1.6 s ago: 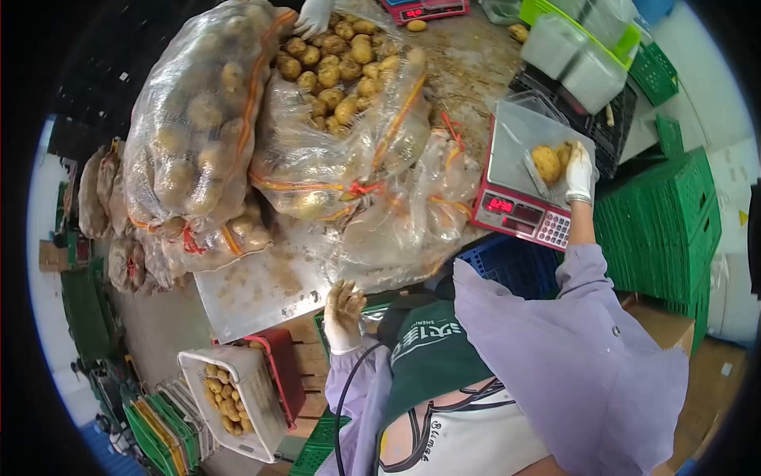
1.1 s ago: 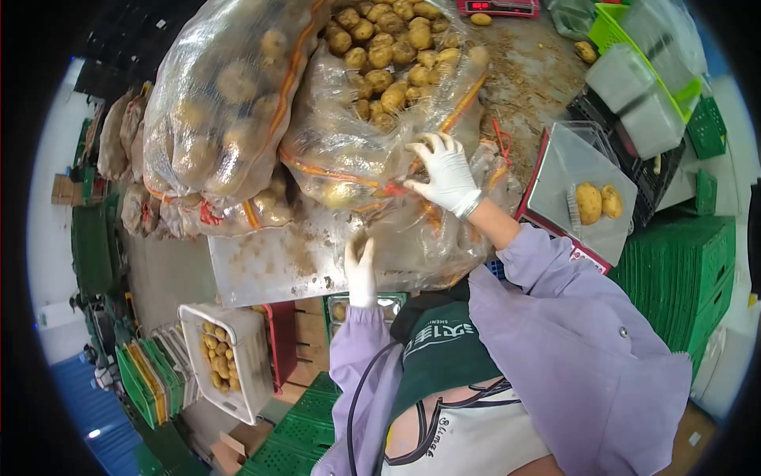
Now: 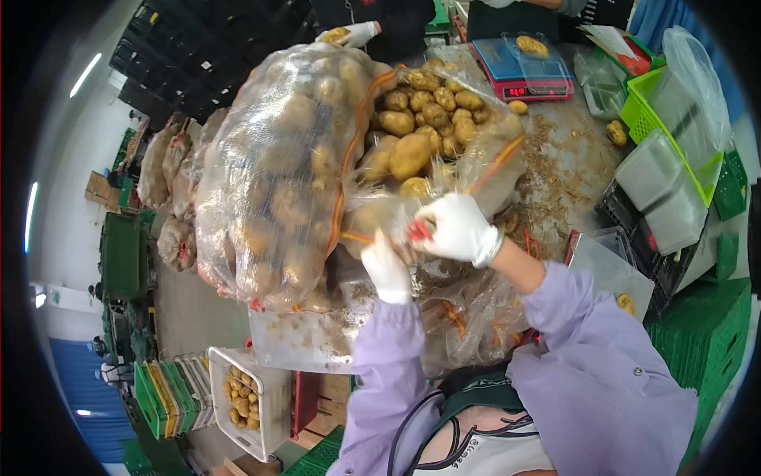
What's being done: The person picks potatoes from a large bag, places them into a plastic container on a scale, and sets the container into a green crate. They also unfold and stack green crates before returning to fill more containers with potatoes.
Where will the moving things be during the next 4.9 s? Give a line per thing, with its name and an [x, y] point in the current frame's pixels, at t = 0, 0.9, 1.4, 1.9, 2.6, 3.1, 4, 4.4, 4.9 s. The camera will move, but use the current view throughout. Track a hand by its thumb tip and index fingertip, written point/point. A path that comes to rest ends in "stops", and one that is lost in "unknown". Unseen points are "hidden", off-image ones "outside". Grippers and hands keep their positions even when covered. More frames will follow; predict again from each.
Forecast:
open plastic sack of potatoes: [434, 161] [451, 193] stops
large brownish potato: hidden [466, 166] [425, 312] [402, 328] [362, 364] [312, 447] hidden hidden hidden
pair of large potatoes: hidden [458, 240] [453, 249] [450, 235] [427, 204] [381, 257] hidden hidden hidden
left hand: [383, 225]/[404, 248] [405, 339]/[393, 325] [402, 316]/[426, 300] [389, 341]/[398, 322] [350, 380]/[357, 352] [311, 458]/[308, 442] [286, 433]/[288, 427] [372, 390]/[378, 382] [390, 387]/[390, 380]
right hand: [411, 239]/[426, 231] [469, 185]/[469, 148] [435, 256]/[443, 226] [439, 254]/[432, 224] [414, 236]/[410, 208] [314, 329]/[339, 279] [317, 398]/[321, 397] [470, 353]/[466, 351] [448, 288]/[458, 266]

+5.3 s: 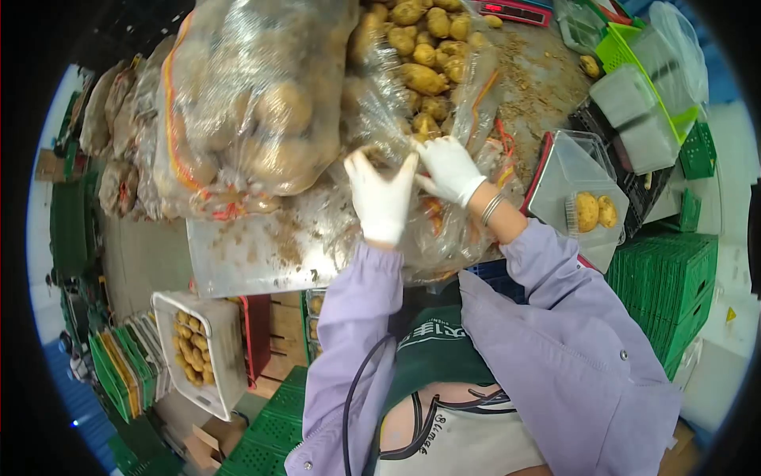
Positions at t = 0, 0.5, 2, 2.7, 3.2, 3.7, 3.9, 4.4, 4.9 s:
large smooth yellow potato: hidden [398, 122] [382, 199] [319, 278] hidden hidden hidden hidden hidden
oblong dirt-spotted potato: hidden hidden [452, 64] [392, 196] [314, 310] [320, 324] [342, 312] [405, 268] [452, 245]
left hand: [408, 159]/[374, 148] [373, 154]/[371, 163] [349, 203]/[379, 172] [281, 306]/[306, 250] [163, 377]/[167, 358] [293, 343]/[297, 306] [360, 328]/[321, 305] [402, 274]/[398, 258] [456, 239]/[452, 233]
right hand: [414, 176]/[419, 150] [420, 110]/[413, 99] [454, 74]/[449, 50] [421, 184]/[390, 176] [322, 337]/[302, 293] [335, 366]/[302, 326] [344, 326]/[337, 287] [412, 269]/[417, 249] [450, 224]/[439, 253]

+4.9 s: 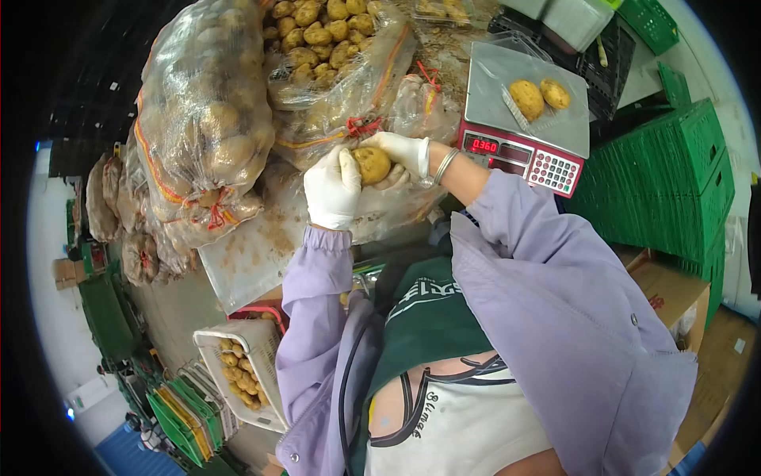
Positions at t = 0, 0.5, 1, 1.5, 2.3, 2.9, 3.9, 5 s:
oblong dirt-spotted potato: [370, 164] [380, 162] [445, 144] [575, 100] [556, 106] [556, 106] [545, 107] [468, 51]
left hand: [344, 148]/[350, 149] [364, 147]/[362, 148] [413, 129]/[410, 156] [377, 155]/[364, 135] [292, 187]/[297, 169] [369, 131]/[357, 115] [512, 49]/[518, 44] [452, 47]/[471, 48]
right hand: [357, 147]/[361, 176] [372, 145]/[384, 152] [442, 144]/[453, 123] [569, 96]/[588, 90] [305, 173]/[293, 161] [509, 48]/[504, 43] [551, 114]/[557, 89] [486, 50]/[495, 28]

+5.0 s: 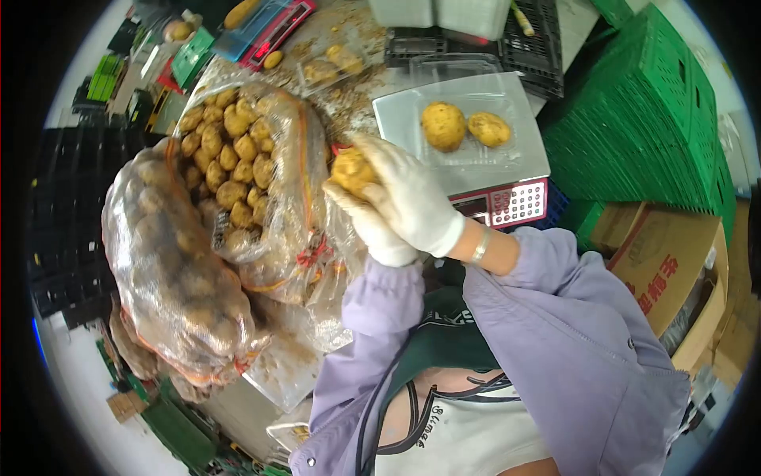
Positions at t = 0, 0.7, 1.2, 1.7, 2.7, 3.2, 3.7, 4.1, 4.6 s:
oblong dirt-spotted potato: [354, 173] [288, 276] [300, 285] [327, 296] [328, 297] [330, 288] [310, 291] [391, 281] [481, 154]
left hand: [334, 185]/[360, 152] [260, 276]/[282, 253] [272, 288]/[297, 263] [286, 294]/[333, 279] [289, 296]/[329, 270] [290, 294]/[331, 270] [277, 300]/[313, 272] [345, 264]/[340, 239] [400, 213]/[399, 202]
right hand: [365, 186]/[363, 142] [265, 283]/[265, 258] [292, 317]/[270, 284] [311, 261]/[309, 251] [340, 300]/[338, 292] [345, 275]/[338, 259] [368, 284]/[353, 269] [399, 299]/[376, 260] [503, 106]/[512, 82]

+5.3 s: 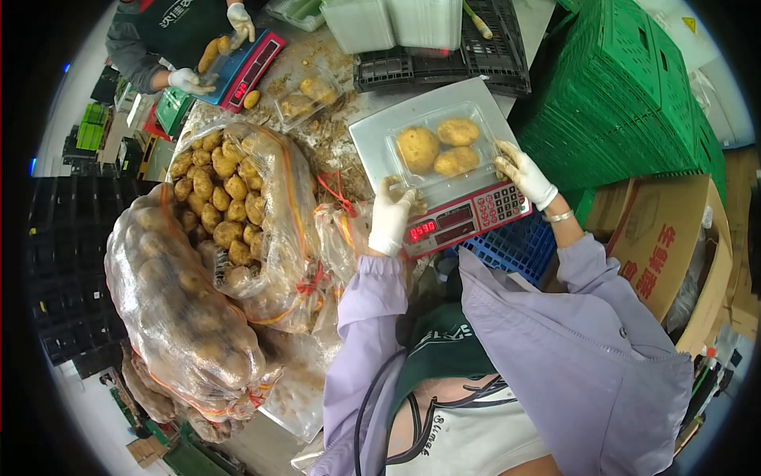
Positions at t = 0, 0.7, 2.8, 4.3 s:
clear plastic clamshell container: [440, 148] [417, 153] stops
closed clear box of potatoes: [306, 99] [306, 99] [409, 397] [445, 429]
left hand: [410, 188]/[402, 177] [360, 177]/[366, 182] [418, 425]/[416, 417] [450, 442]/[445, 448]
right hand: [496, 161]/[492, 139] [513, 128]/[503, 121] [319, 84]/[331, 79] [426, 403]/[424, 398]

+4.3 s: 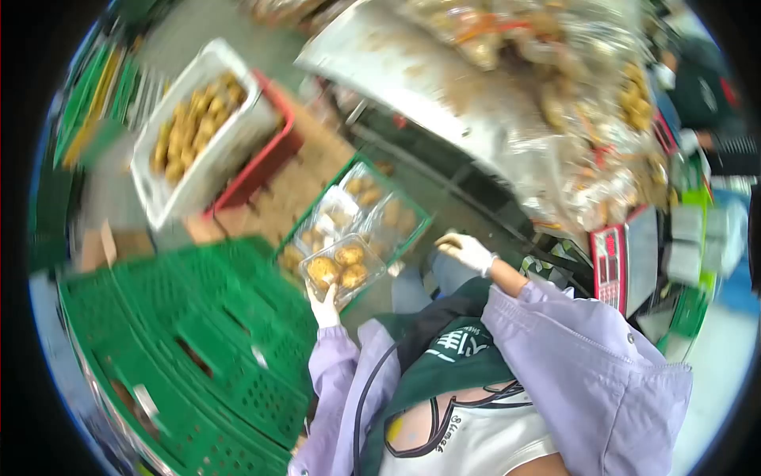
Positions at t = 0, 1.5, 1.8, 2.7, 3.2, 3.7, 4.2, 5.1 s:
green folding crate: hidden [677, 412] [688, 412] [654, 394] [707, 335] [472, 214] [305, 250] [295, 241]
left hand: [336, 286]/[309, 278] [607, 210]/[608, 192] [606, 222]/[607, 204] [566, 225]/[563, 211] [551, 242]/[551, 224] [341, 315]/[344, 310] [332, 360]/[333, 356] [329, 260]/[314, 256]
right hand: [442, 249]/[438, 243] [625, 415]/[630, 422] [631, 417]/[635, 424] [645, 412]/[640, 412] [682, 376]/[698, 379] [575, 303]/[595, 241] [339, 259]/[312, 242] [284, 211]/[279, 200]

